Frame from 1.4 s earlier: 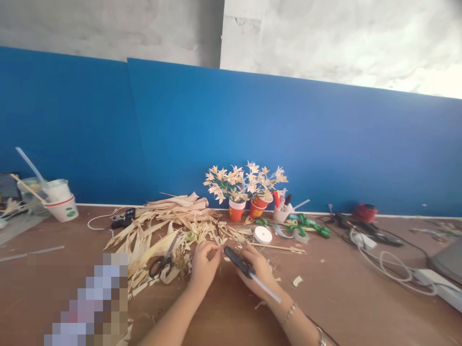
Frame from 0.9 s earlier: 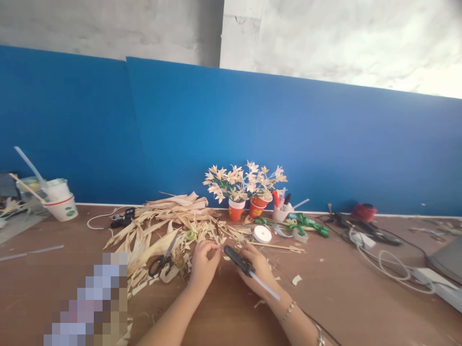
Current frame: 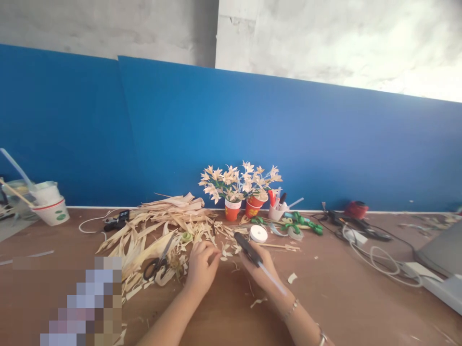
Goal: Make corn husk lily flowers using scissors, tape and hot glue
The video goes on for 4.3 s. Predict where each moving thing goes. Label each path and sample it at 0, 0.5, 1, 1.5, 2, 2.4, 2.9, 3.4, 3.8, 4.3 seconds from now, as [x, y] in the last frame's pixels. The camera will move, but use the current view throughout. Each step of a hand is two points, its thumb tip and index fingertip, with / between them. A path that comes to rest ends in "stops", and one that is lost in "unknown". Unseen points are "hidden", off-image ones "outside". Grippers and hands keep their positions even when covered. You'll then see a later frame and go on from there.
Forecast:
black hot glue gun: [248, 250] [281, 251] stops
corn husk flower on thin stem: [219, 252] [211, 244] [213, 244] stops
small corn husk petal: hidden hidden hidden [229, 251] [223, 235] [217, 242] stops
left hand: [218, 253]/[221, 257] [211, 243]/[212, 246] [213, 244]/[212, 248] [213, 245]/[213, 248] [217, 247]/[215, 250] stops
right hand: [241, 258]/[242, 259] [293, 264]/[286, 252] [233, 254]/[228, 258] [233, 253]/[229, 255] [223, 239]/[224, 237] [219, 244]/[219, 245] stops

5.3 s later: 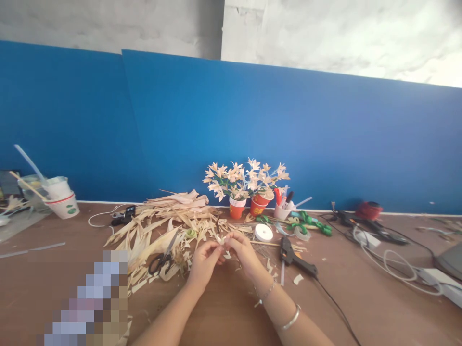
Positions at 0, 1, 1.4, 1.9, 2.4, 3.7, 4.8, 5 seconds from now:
black hot glue gun: [288, 254] [288, 254] [288, 254] [288, 250] [290, 240] [240, 261] stops
right hand: [226, 242]/[227, 244] [225, 240]/[225, 238] [246, 234]/[243, 233] [299, 256]/[295, 250] [295, 249]/[294, 238] [243, 267]/[240, 266] stops

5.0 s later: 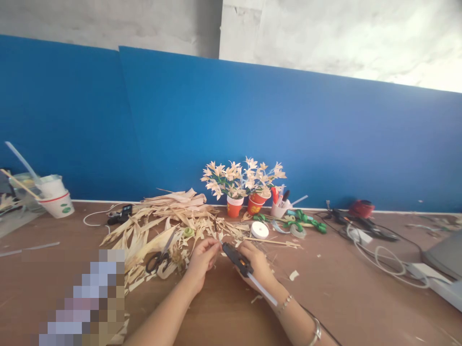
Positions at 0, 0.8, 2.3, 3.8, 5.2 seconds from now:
black hot glue gun: [238, 259] [238, 259] [247, 260] [289, 252] [289, 252]
small corn husk petal: [225, 249] [225, 249] [225, 249] [225, 246] [219, 241]
right hand: [240, 263]/[237, 262] [240, 263]/[236, 262] [253, 263]/[250, 261] [229, 244]/[225, 247] [221, 239]/[221, 243]

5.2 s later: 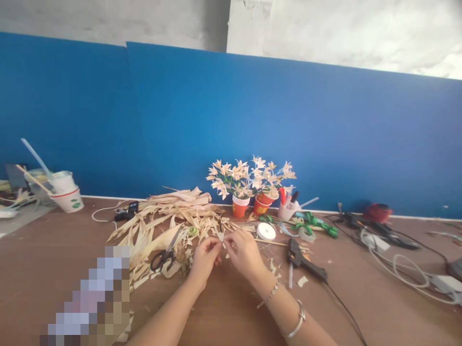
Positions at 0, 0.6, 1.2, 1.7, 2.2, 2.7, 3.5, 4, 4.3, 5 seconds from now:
right hand: [226, 240]/[226, 244] [228, 241]/[226, 245] [227, 242]/[226, 245] [227, 242]/[226, 246] [227, 242]/[225, 246] [229, 230]/[231, 247] [227, 242]/[229, 248] [227, 237]/[228, 248] [228, 237]/[231, 247] [282, 244]/[276, 241]

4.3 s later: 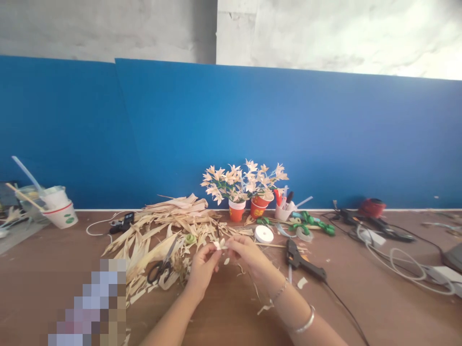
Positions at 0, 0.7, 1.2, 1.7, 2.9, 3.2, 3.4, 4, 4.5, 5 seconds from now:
black hot glue gun: [295, 258] [295, 258] [293, 254] [268, 242] [235, 264] stops
right hand: [225, 243]/[229, 253] [280, 245]/[275, 243] [303, 259]/[301, 248] [266, 244]/[266, 243] [238, 272]/[236, 266] [238, 271]/[237, 266] stops

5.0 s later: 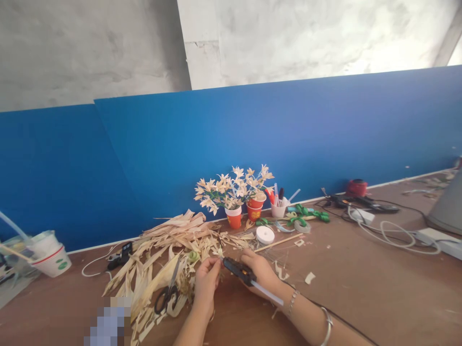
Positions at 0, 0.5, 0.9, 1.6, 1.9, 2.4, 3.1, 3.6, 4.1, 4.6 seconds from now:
black hot glue gun: [240, 271] [240, 271] [240, 271] [239, 272] [239, 271] [249, 255] [292, 245] stops
small corn husk petal: [233, 271] [233, 271] [233, 271] [233, 271] [233, 271] [233, 271] [233, 271] [234, 272] [226, 259] [224, 259]
right hand: [245, 276]/[244, 274] [245, 277]/[244, 274] [244, 275]/[243, 273] [245, 278]/[244, 274] [245, 278]/[244, 274] [252, 265]/[250, 261] [308, 255]/[298, 245] [237, 270]/[235, 268] [233, 259]/[230, 262] [232, 260]/[229, 262]

